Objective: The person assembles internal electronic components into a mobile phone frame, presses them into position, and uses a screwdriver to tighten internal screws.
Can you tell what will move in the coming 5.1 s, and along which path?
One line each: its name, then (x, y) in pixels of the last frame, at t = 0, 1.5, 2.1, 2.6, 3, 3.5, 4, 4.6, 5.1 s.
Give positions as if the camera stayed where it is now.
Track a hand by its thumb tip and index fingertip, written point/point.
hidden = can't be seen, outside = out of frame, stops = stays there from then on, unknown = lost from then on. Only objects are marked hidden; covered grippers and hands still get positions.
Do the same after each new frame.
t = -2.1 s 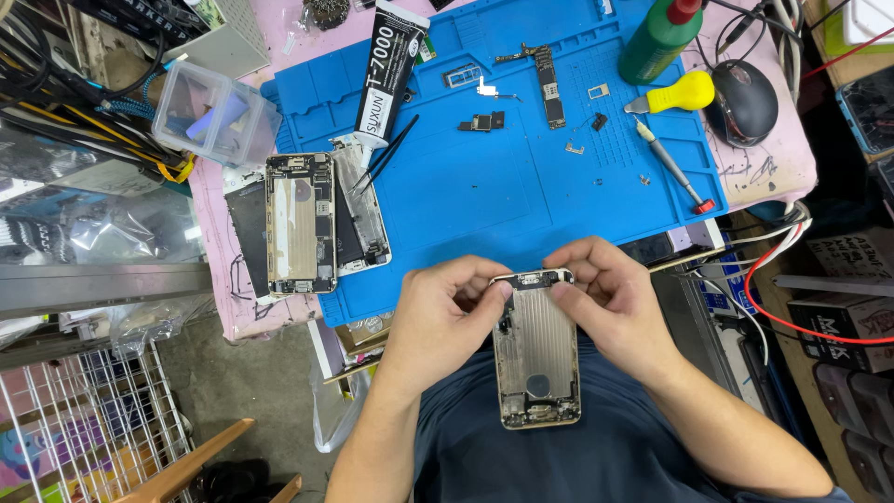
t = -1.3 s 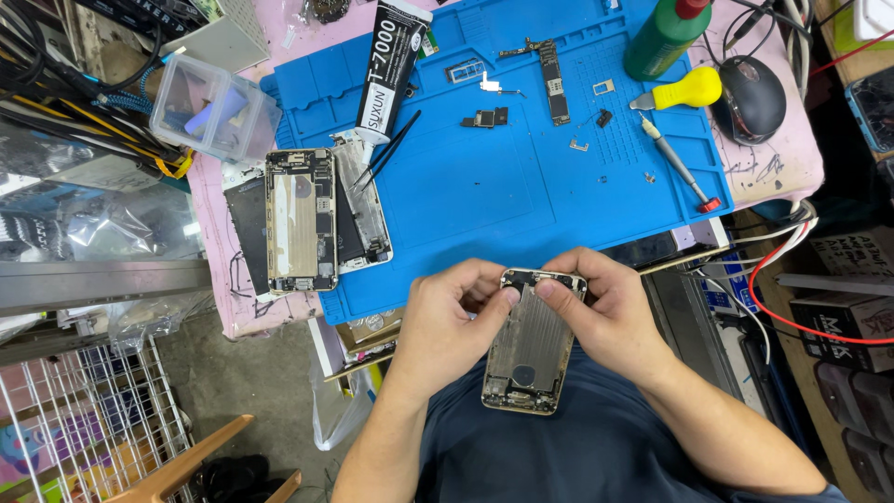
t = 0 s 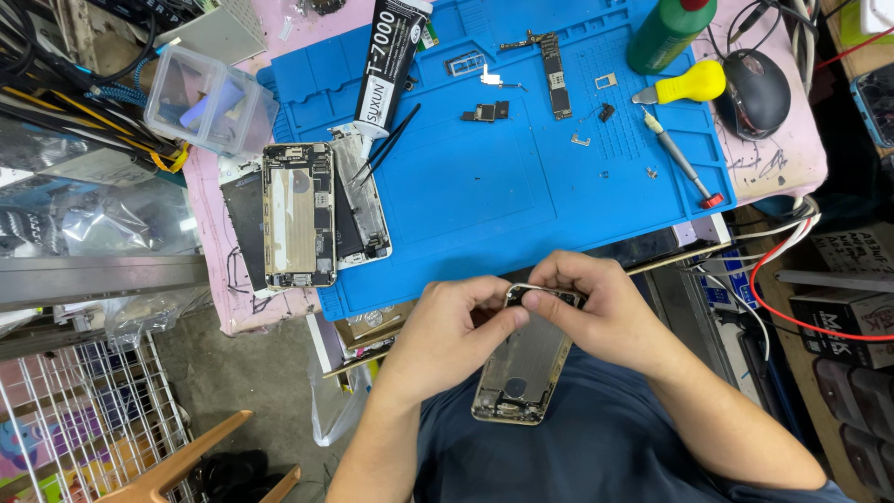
empty metal phone back housing: (527, 356) (518, 313) (512, 326) (515, 324) (521, 329) (524, 326) (524, 327) (511, 315) (516, 323)
left hand: (521, 314)/(511, 316) (507, 280)/(511, 264) (508, 284)/(509, 276) (490, 286)/(500, 270) (511, 303)/(513, 284) (507, 295)/(514, 279) (509, 289)/(508, 279) (491, 284)/(490, 274) (491, 270)/(494, 245)
right hand: (530, 301)/(533, 298) (534, 262)/(539, 259) (519, 281)/(524, 286) (531, 279)/(537, 284) (534, 281)/(540, 286) (533, 279)/(536, 282) (529, 281)/(530, 278) (533, 285)/(520, 259) (551, 273)/(531, 255)

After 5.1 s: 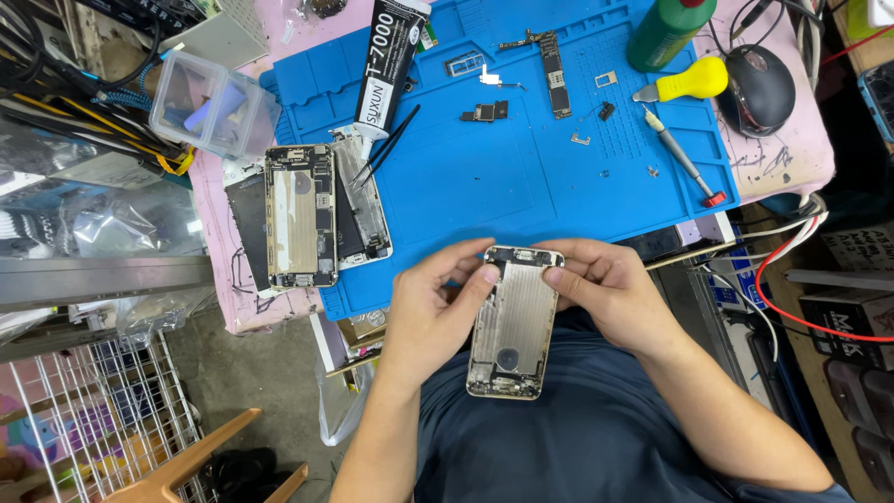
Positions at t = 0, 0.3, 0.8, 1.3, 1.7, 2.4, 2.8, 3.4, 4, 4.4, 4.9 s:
empty metal phone back housing: (515, 323) (515, 319) (523, 317) (531, 265) (544, 260) (518, 253) (522, 242) (522, 242) (519, 246) (520, 243) (516, 236)
small black flex cable module: (486, 112) (486, 112) (486, 112) (486, 112) (485, 102) (466, 115) (479, 125) (474, 108) (467, 120) (469, 108) (522, 156)
left hand: (490, 269)/(493, 244) (493, 264)/(493, 259) (496, 265)/(497, 258) (467, 154)/(467, 125) (473, 117)/(465, 99) (461, 131)/(452, 120) (473, 138)/(456, 136) (474, 123)/(468, 97) (474, 134)/(464, 129) (480, 130)/(467, 134) (508, 201)/(504, 188)
right hand: (552, 273)/(532, 254) (552, 277)/(534, 248) (545, 257)/(532, 259) (560, 246)/(544, 233) (573, 241)/(559, 226) (556, 259)/(544, 234) (552, 263)/(546, 241) (554, 262)/(546, 240) (549, 262)/(541, 240) (551, 263)/(543, 236) (563, 241)/(562, 226)

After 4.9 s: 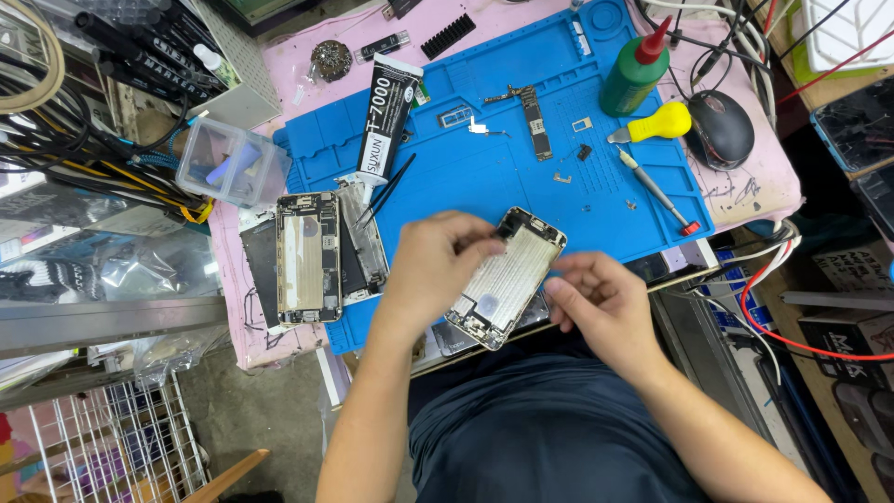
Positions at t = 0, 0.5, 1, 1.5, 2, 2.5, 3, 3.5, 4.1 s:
small black flex cable module: (507, 206) (558, 247) (564, 269) (554, 242) (531, 223) (524, 227) (525, 223) stops
left hand: (496, 247)/(493, 235) (492, 242)/(493, 239) (450, 180)/(463, 167) (523, 263)/(529, 243) (466, 249)/(467, 235) (474, 257)/(477, 243) (479, 264)/(481, 249) (477, 270)/(481, 256) (485, 252)/(488, 230)
right hand: (550, 281)/(549, 266) (579, 259)/(578, 244) (585, 278)/(586, 274) (570, 250)/(576, 224) (537, 218)/(529, 201) (529, 217)/(523, 205) (531, 210)/(521, 196) (533, 214)/(528, 200) (535, 217)/(534, 204)

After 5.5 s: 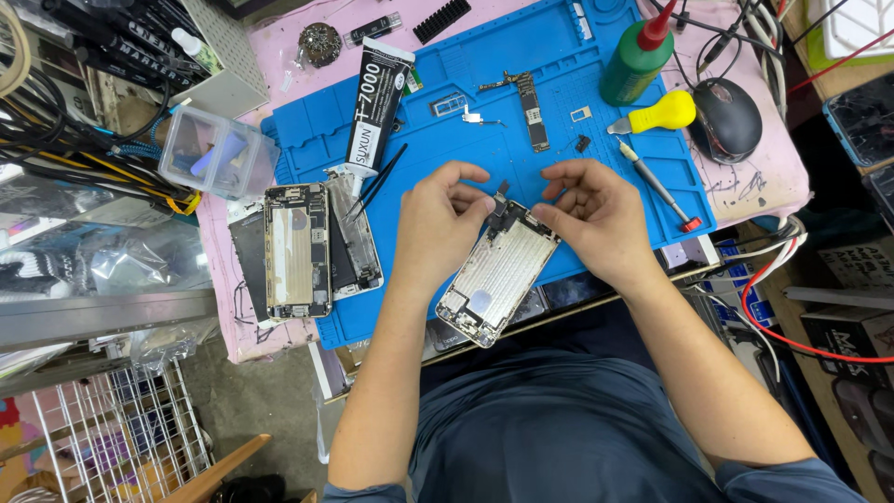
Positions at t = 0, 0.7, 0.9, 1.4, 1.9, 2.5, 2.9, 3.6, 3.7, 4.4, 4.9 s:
small black flex cable module: (500, 210) (501, 213) (505, 217) (509, 209) (508, 210) (508, 220) (506, 219) (507, 217) (506, 218) (529, 189) (529, 197)
left hand: (489, 203)/(487, 181) (490, 204)/(490, 188) (493, 213)/(500, 201) (483, 213)/(495, 190) (487, 214)/(499, 189) (487, 230)/(497, 213) (493, 235)/(494, 213) (486, 225)/(487, 201) stops
right hand: (536, 213)/(544, 177) (535, 211)/(539, 180) (530, 221)/(525, 185) (533, 215)/(533, 199) (530, 221)/(535, 207) (531, 204)/(525, 189) (535, 200)/(531, 193) (546, 198)/(529, 201) (546, 199)/(529, 202) (559, 195)/(553, 187) (555, 219)/(557, 206)

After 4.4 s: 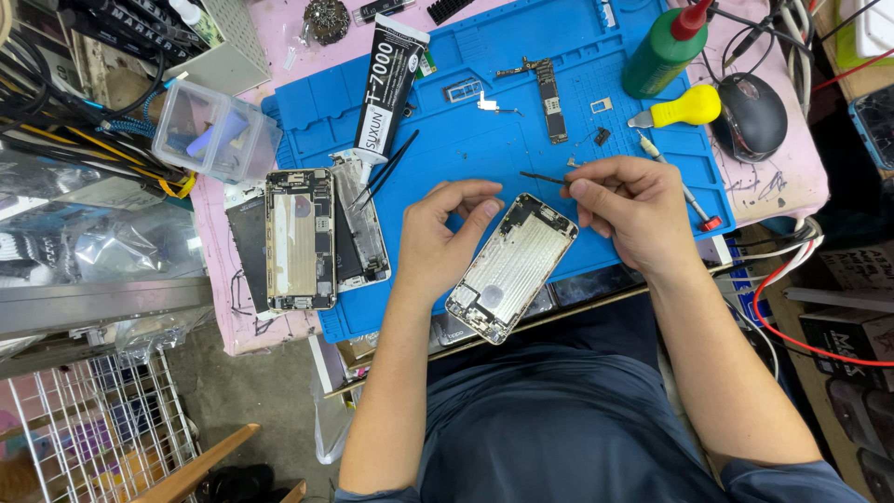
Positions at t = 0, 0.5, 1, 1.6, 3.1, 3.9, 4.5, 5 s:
small black flex cable module: (546, 179) (545, 187) (530, 220) (492, 205) (526, 207) (517, 207) (516, 214) (516, 219)
left hand: (495, 207)/(497, 186) (499, 208)/(501, 187) (511, 230)/(513, 215) (489, 216)/(481, 165) (507, 217)/(508, 200) (498, 229)/(495, 213) (498, 236)/(499, 221) (489, 241)/(491, 230)
right hand: (578, 186)/(571, 178) (572, 211)/(574, 197) (548, 237)/(547, 216) (576, 213)/(578, 190) (558, 217)/(554, 201) (544, 211)/(535, 177) (541, 212)/(532, 194) (534, 225)/(531, 204)

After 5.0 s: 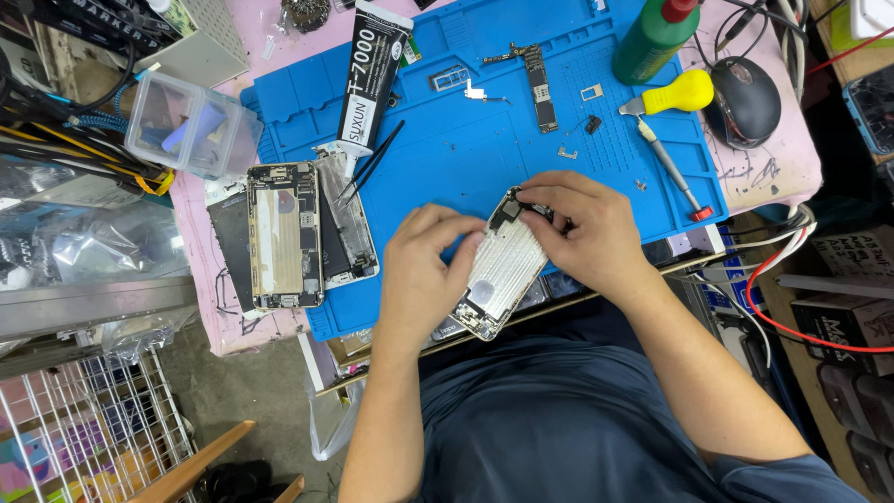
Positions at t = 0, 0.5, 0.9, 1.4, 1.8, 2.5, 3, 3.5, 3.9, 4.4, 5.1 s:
empty metal phone back housing: (508, 264) (508, 263) (506, 263) (507, 262) (509, 261) (505, 265) (498, 269) (497, 271) (501, 270) (491, 279) (491, 279)
phone logic board: (541, 88) (541, 88) (541, 88) (541, 88) (541, 88) (541, 88) (541, 88) (541, 88) (541, 88) (533, 75) (483, 240)
left hand: (478, 237)/(480, 225) (481, 267)/(496, 245) (471, 255)/(483, 227) (470, 262)/(492, 227) (470, 260)/(490, 223) (477, 263)/(490, 224) (458, 255)/(476, 225) (458, 258)/(474, 233) (457, 254)/(470, 236) (443, 247)/(451, 226) (395, 289)/(393, 263)
right hand: (524, 218)/(521, 197) (521, 218)/(514, 201) (522, 219)/(513, 205) (529, 215)/(523, 195) (566, 205)/(543, 193) (514, 244)/(510, 212) (525, 240)/(512, 215) (524, 241)/(508, 217) (555, 170)/(543, 153) (535, 105)/(551, 75) (507, 241)/(488, 225)

